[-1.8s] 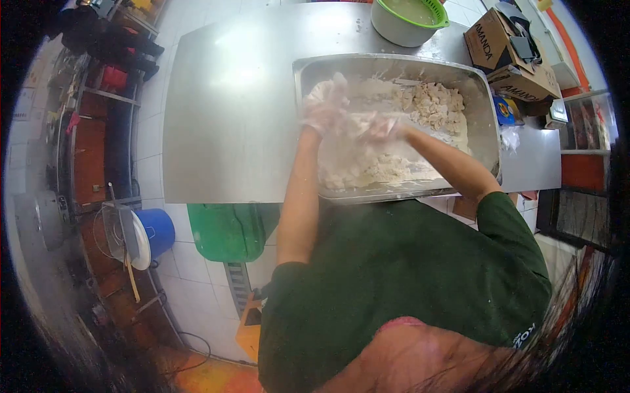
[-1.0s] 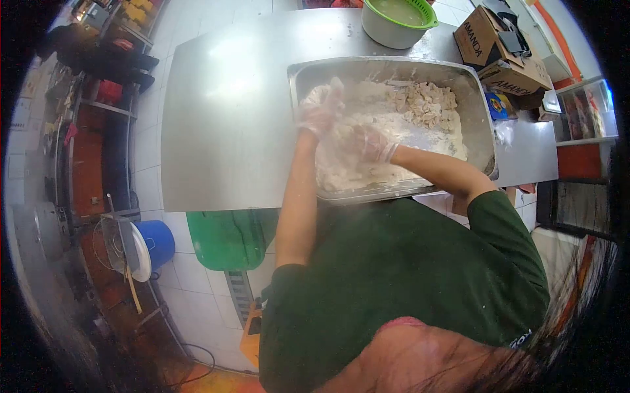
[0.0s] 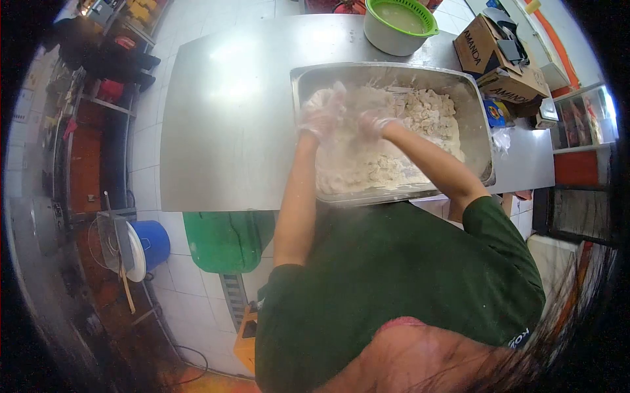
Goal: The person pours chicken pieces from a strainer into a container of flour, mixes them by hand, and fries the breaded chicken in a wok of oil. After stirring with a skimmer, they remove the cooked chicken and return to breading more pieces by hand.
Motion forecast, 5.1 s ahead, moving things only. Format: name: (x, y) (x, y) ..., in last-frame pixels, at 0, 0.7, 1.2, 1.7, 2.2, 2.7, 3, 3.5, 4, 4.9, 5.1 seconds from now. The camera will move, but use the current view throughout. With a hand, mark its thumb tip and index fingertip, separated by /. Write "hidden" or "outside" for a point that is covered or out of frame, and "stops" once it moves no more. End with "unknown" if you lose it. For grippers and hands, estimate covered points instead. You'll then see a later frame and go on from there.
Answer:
small floured chicken piece: hidden hidden hidden hidden hidden hidden hidden hidden (373, 119) (372, 125) (386, 112)
right hand: (355, 139)/(352, 122) (373, 115)/(368, 104) (372, 130)/(371, 122) (363, 119)/(361, 115) (360, 115)/(355, 104) (397, 112)/(390, 107) (375, 143)/(376, 108) (359, 169)/(348, 157) (370, 125)/(366, 121) (370, 131)/(368, 128) (380, 127)/(381, 121)

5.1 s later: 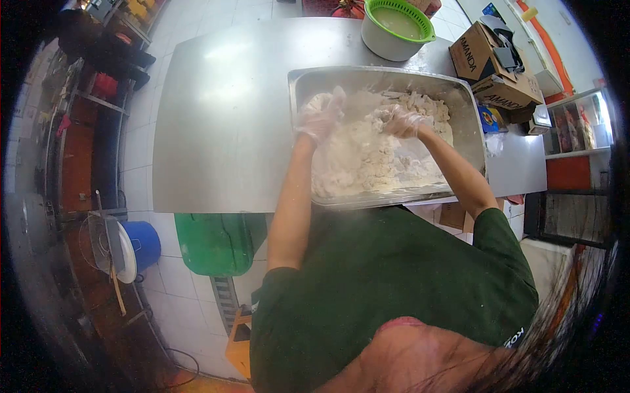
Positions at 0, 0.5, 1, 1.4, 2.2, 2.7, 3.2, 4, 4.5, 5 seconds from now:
right hand: (376, 132)/(377, 125) (367, 145)/(357, 134) (385, 131)/(381, 123) (374, 151)/(376, 145) (341, 170)/(336, 156) (362, 135)/(367, 139) (368, 158)/(364, 152) (395, 135)/(394, 128) (374, 175)/(371, 169) (315, 160)/(315, 148)

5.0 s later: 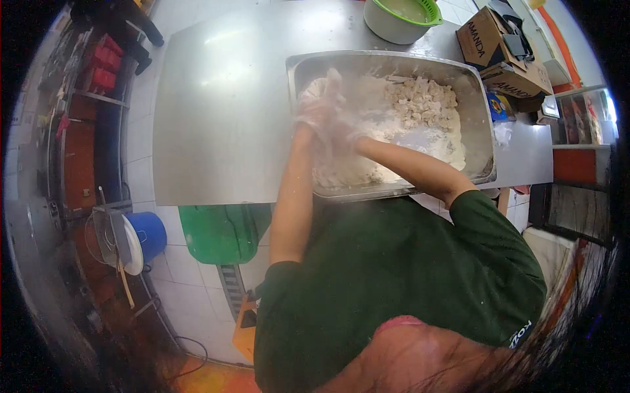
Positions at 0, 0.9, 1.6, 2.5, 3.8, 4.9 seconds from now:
right hand: (318, 148)/(317, 135) (358, 137)/(350, 122) (336, 136)/(324, 122) (359, 110)/(362, 98) (401, 107)/(398, 101) (332, 108)/(329, 108)

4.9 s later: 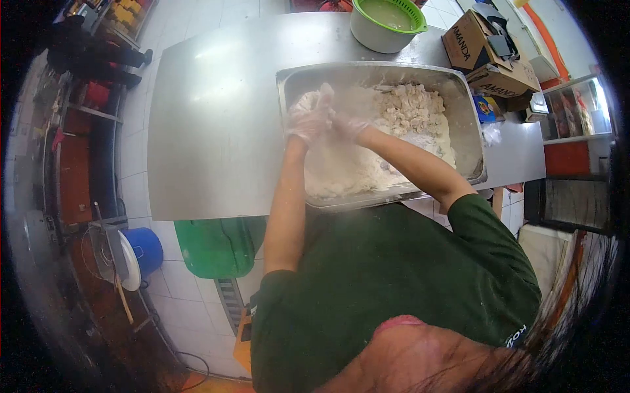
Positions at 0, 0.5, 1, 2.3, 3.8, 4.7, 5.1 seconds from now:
right hand: (322, 120)/(319, 119) (330, 125)/(325, 121) (361, 190)/(363, 159) (350, 157)/(343, 137) (376, 170)/(365, 138) (378, 173)/(367, 169) (381, 130)/(384, 129)

